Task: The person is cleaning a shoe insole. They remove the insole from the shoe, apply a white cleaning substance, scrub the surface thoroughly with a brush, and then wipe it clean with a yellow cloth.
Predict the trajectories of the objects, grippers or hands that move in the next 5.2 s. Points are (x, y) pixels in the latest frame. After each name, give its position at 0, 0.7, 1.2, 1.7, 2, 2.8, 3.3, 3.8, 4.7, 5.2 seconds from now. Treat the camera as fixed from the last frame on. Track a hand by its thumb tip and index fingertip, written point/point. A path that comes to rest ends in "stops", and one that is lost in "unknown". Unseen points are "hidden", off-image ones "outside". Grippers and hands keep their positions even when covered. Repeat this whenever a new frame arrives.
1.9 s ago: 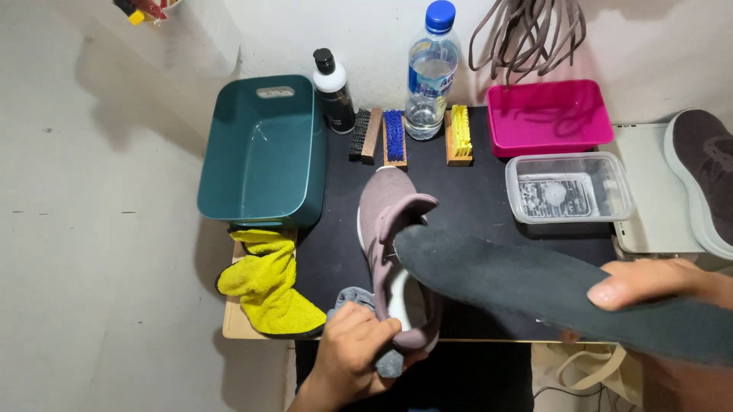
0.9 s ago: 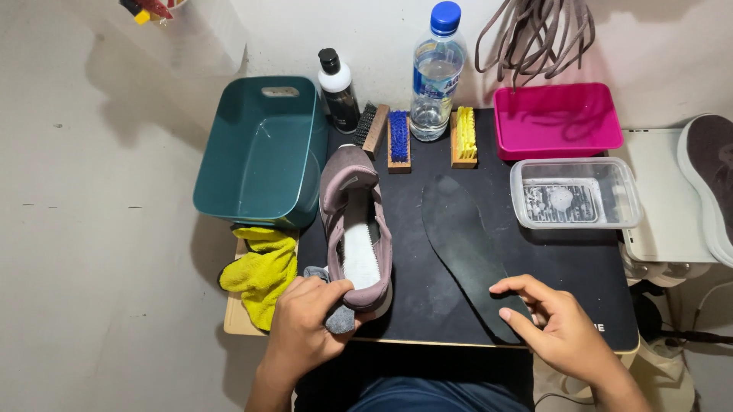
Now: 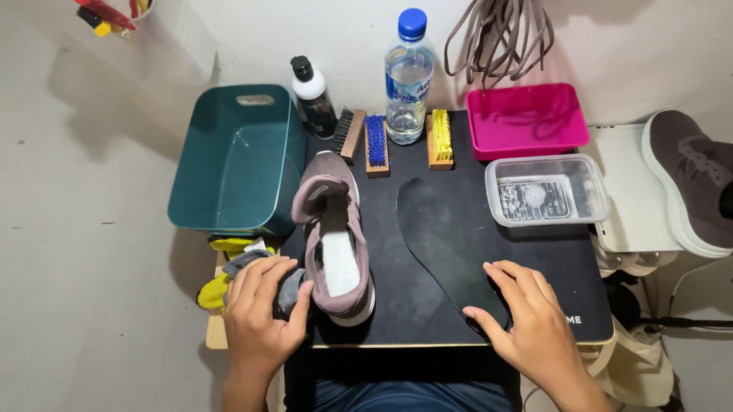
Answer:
black insole: (451, 259) (444, 267) (444, 267) (444, 267) (444, 267) (444, 267) (461, 263) (470, 283) (478, 286) (491, 296)
wooden brush with black bristles: (348, 134) (338, 119) (337, 108) (340, 110) (336, 119) (560, 305) (632, 320) (555, 192) (537, 198) (534, 193)
left hand: (306, 282)/(295, 265) (304, 310)/(284, 289) (309, 309)/(292, 287) (315, 316)/(297, 293) (316, 319)/(298, 297) (460, 347)/(463, 336) (449, 233)/(429, 200) (443, 258)/(434, 236) (447, 283)/(435, 247) (458, 300)/(441, 262)
right hand: (469, 310)/(488, 268) (354, 147)/(335, 138) (350, 140)/(336, 124) (349, 137)/(344, 129) (348, 142)/(340, 98) (596, 278)/(572, 253) (648, 302)/(599, 267) (550, 208)/(539, 178) (545, 214)/(524, 185) (534, 209)/(518, 176)

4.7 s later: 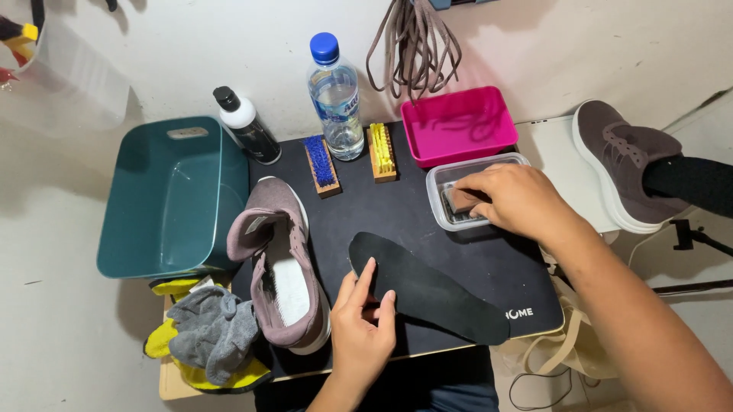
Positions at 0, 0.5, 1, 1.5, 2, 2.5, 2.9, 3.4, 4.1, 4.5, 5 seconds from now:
black insole: (426, 291) (440, 299) (442, 302) (442, 301) (445, 298) (456, 306) stops
wooden brush with black bristles: (467, 199) (463, 195) (465, 188) (470, 196) (531, 165) (545, 188) (528, 260) (485, 280) (498, 285) (511, 285) (508, 277)
left hand: (389, 295)/(374, 260) (402, 309)/(383, 273) (406, 314)/(386, 276) (408, 314)/(386, 275) (395, 293)/(391, 270) (409, 332)/(387, 297) (398, 307)/(388, 302) (398, 315)/(391, 290) (395, 316)/(386, 292) (397, 315)/(396, 294) (399, 312)/(402, 302)
right hand: (479, 213)/(457, 187) (469, 209)/(450, 179) (467, 205)/(459, 173) (475, 211)/(458, 184) (546, 154)/(523, 143) (567, 184)/(556, 153) (559, 259)/(526, 244) (461, 282)/(470, 268) (471, 289)/(474, 280) (481, 285)/(488, 275) (475, 272)/(486, 267)

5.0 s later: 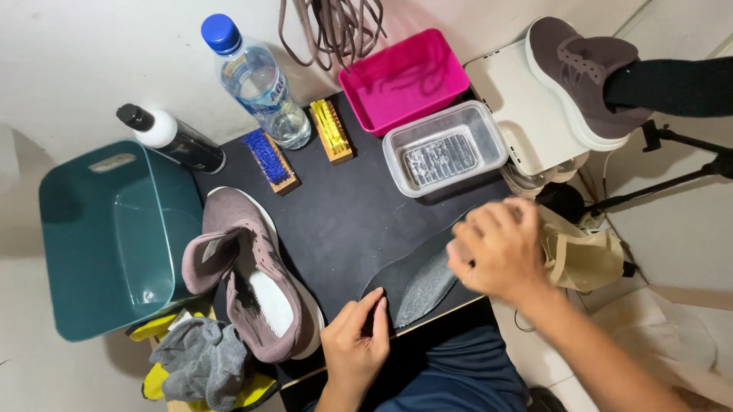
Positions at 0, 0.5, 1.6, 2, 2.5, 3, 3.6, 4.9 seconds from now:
black insole: (439, 270) (431, 255) (417, 263) (420, 262) (424, 252) (425, 251) (429, 261) (420, 254)
wooden brush with black bristles: (483, 238) (421, 298) (450, 242) (459, 236) (421, 294) (430, 285) (486, 223) (443, 258)
right hand: (449, 241)/(459, 232) (389, 322)/(394, 299) (417, 242)/(424, 230) (427, 242)/(433, 230) (390, 322)/(394, 304) (402, 318)/(404, 299) (456, 220)/(464, 217) (409, 260)/(422, 258)

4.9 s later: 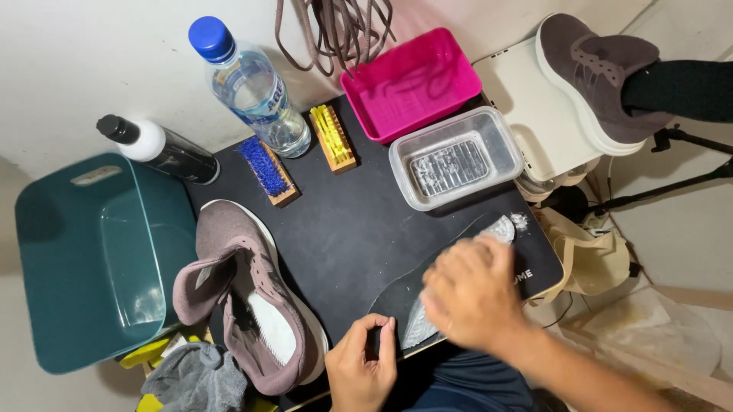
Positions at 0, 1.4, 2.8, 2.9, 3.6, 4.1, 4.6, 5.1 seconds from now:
black insole: (435, 278) (440, 278) (427, 283) (424, 286) (435, 284) (433, 286) (400, 301) (367, 313)
wooden brush with black bristles: (462, 284) (456, 305) (502, 231) (467, 270) (501, 230) (506, 235) (539, 280) (510, 279)
left hand: (387, 322)/(388, 325) (388, 326)/(387, 330) (377, 320)/(376, 325) (377, 322)/(376, 327) (381, 322)/(379, 325) (382, 324)/(381, 329) (363, 365)/(358, 352) (364, 401)/(339, 373)
right hand: (424, 286)/(437, 283) (429, 346)/(429, 327) (470, 233)/(477, 228) (430, 281)/(434, 269) (465, 237)/(471, 230) (468, 237)/(476, 237) (595, 259)/(556, 270) (564, 261)/(514, 259)

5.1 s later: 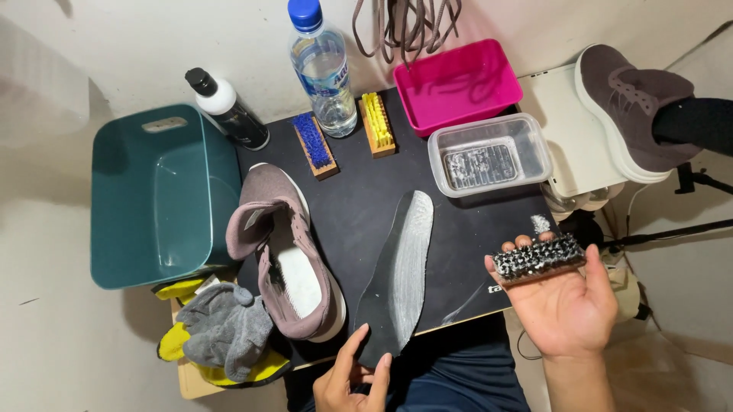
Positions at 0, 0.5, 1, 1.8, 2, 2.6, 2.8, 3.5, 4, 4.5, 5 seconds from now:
black insole: (399, 277) (399, 278) (400, 275) (438, 294) (446, 289) (452, 290) (460, 271) (443, 283) (451, 273) (441, 297) (451, 293)
wooden brush with black bristles: (539, 259) (484, 157) (471, 151) (540, 154) (565, 144) (491, 242) (439, 301) (471, 254) (417, 295) (462, 274) (493, 244)
left hand: (386, 354)/(367, 326) (383, 352)/(364, 323) (384, 346)/(366, 321) (399, 363)/(392, 330) (406, 345)/(389, 311) (412, 327)/(399, 304) (410, 328)/(397, 302) (403, 328)/(393, 298) (389, 336)/(385, 300) (398, 338)/(388, 307) (401, 340)/(389, 308)
right hand: (593, 246)/(545, 240) (487, 176)/(482, 144) (472, 171)/(470, 142) (536, 171)/(553, 135) (581, 147)/(547, 137) (465, 263)/(471, 240) (413, 329)/(416, 295) (437, 262)/(446, 246) (385, 338)/(389, 313) (432, 290)/(432, 267) (457, 249)/(464, 236)

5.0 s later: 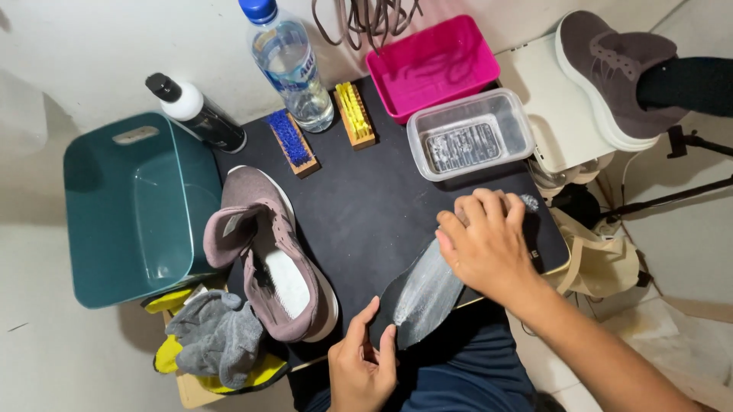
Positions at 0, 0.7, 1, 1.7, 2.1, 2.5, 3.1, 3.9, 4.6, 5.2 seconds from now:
black insole: (438, 278) (441, 276) (445, 267) (444, 276) (440, 274) (442, 271) (448, 264) (449, 254) (440, 270) (448, 258)
wooden brush with black bristles: (475, 225) (469, 270) (427, 307) (494, 229) (496, 228) (502, 225) (433, 305) (423, 286) (471, 233) (428, 292)
right hand: (440, 234)/(446, 220) (438, 292)/(441, 276) (397, 357)/(400, 335) (452, 234)/(464, 228) (458, 234)/(467, 228) (462, 231)/(469, 224) (404, 351)/(408, 334) (391, 329)/(399, 311) (425, 239)/(446, 230) (398, 338)/(405, 325)

